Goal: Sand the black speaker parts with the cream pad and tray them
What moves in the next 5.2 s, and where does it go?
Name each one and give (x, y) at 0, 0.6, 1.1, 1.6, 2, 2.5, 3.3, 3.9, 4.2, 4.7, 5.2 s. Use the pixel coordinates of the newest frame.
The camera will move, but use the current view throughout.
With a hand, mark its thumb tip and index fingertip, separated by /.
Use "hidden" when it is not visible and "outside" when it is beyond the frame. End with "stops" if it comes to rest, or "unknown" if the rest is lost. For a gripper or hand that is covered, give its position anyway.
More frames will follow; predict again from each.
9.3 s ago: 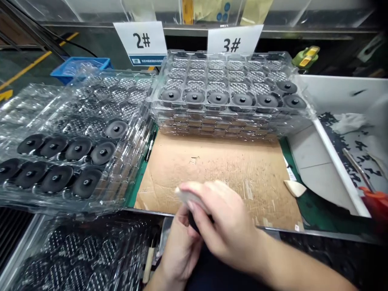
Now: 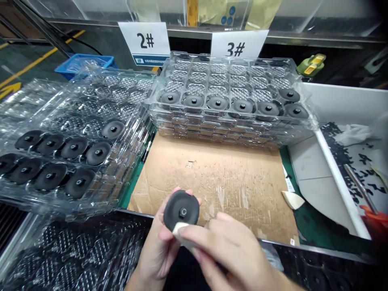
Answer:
black rounded speaker part: (181, 213) (188, 221) (193, 228) (195, 221) (186, 215) (208, 224) (217, 216) (233, 241) (229, 240) (226, 233) (228, 236)
cream wedge-shaped sanding pad: (185, 234) (168, 259) (216, 185) (183, 216) (211, 193) (215, 193) (219, 192) stops
right hand: (197, 239)/(179, 226) (202, 255)/(172, 250) (219, 193)/(208, 183) (214, 224)/(200, 204) (222, 197)/(215, 185) (228, 205)/(225, 187) (238, 229)/(230, 216) (245, 253)/(236, 237) (244, 257)/(238, 247) (249, 241)/(242, 232) (241, 247)/(239, 241)

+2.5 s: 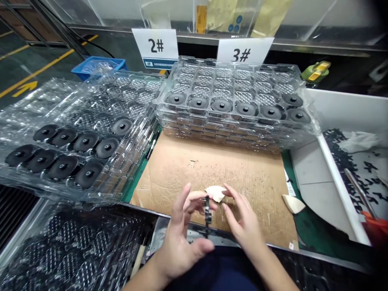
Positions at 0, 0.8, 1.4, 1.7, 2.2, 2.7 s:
black rounded speaker part: (207, 217) (216, 213) (231, 237) (227, 236) (224, 229) (226, 232)
left hand: (202, 241)/(187, 185) (224, 232)/(201, 181) (246, 268)/(224, 193) (240, 271)/(223, 193) (230, 255)/(215, 191) (231, 254)/(222, 196)
right hand: (228, 205)/(226, 187) (236, 227)/(229, 214) (242, 248)/(233, 233) (241, 252)/(235, 243) (246, 238)/(240, 229) (239, 243)/(236, 237)

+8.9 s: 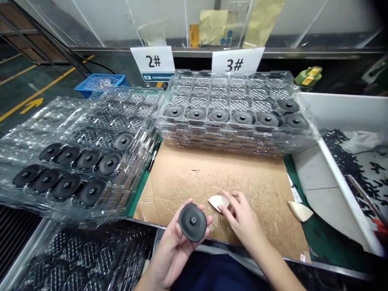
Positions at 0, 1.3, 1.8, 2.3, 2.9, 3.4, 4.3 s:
black rounded speaker part: (193, 221) (220, 222) (213, 230) (215, 228) (218, 227) (214, 218) (220, 239)
cream wedge-shaped sanding pad: (219, 202) (224, 224) (217, 251) (221, 228) (234, 217) (206, 206) (240, 215)
left hand: (179, 222)/(190, 203) (221, 226)/(220, 209) (212, 240)/(211, 203) unknown
right hand: (221, 206)/(220, 193) (231, 238)/(215, 218) (237, 257)/(219, 236) (236, 255)/(211, 242) (237, 220)/(227, 209) (229, 235)/(211, 213) (243, 222)/(233, 209)

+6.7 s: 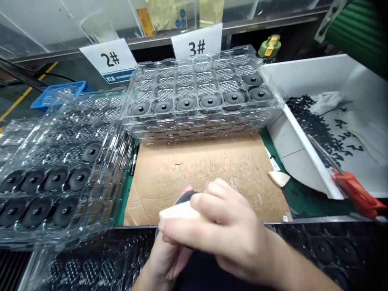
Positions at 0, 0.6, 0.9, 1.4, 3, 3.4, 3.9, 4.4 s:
black rounded speaker part: (189, 204) (195, 214) (192, 216) (186, 212) hidden (177, 213) (153, 201) (137, 193)
cream wedge-shaped sanding pad: (179, 213) (232, 202) (206, 206) (218, 213) (177, 205) (204, 176) (205, 179) (209, 180)
left hand: (182, 215)/(189, 191) (187, 219)/(196, 192) (183, 220)/(190, 193) (173, 234)/(176, 189) unknown
right hand: (202, 214)/(179, 212) (232, 205)/(222, 193) (217, 211)/(194, 206) (227, 219)/(216, 201) (186, 220)/(164, 214) (208, 174)/(202, 168) (207, 181)/(204, 173) (209, 183)/(207, 175)

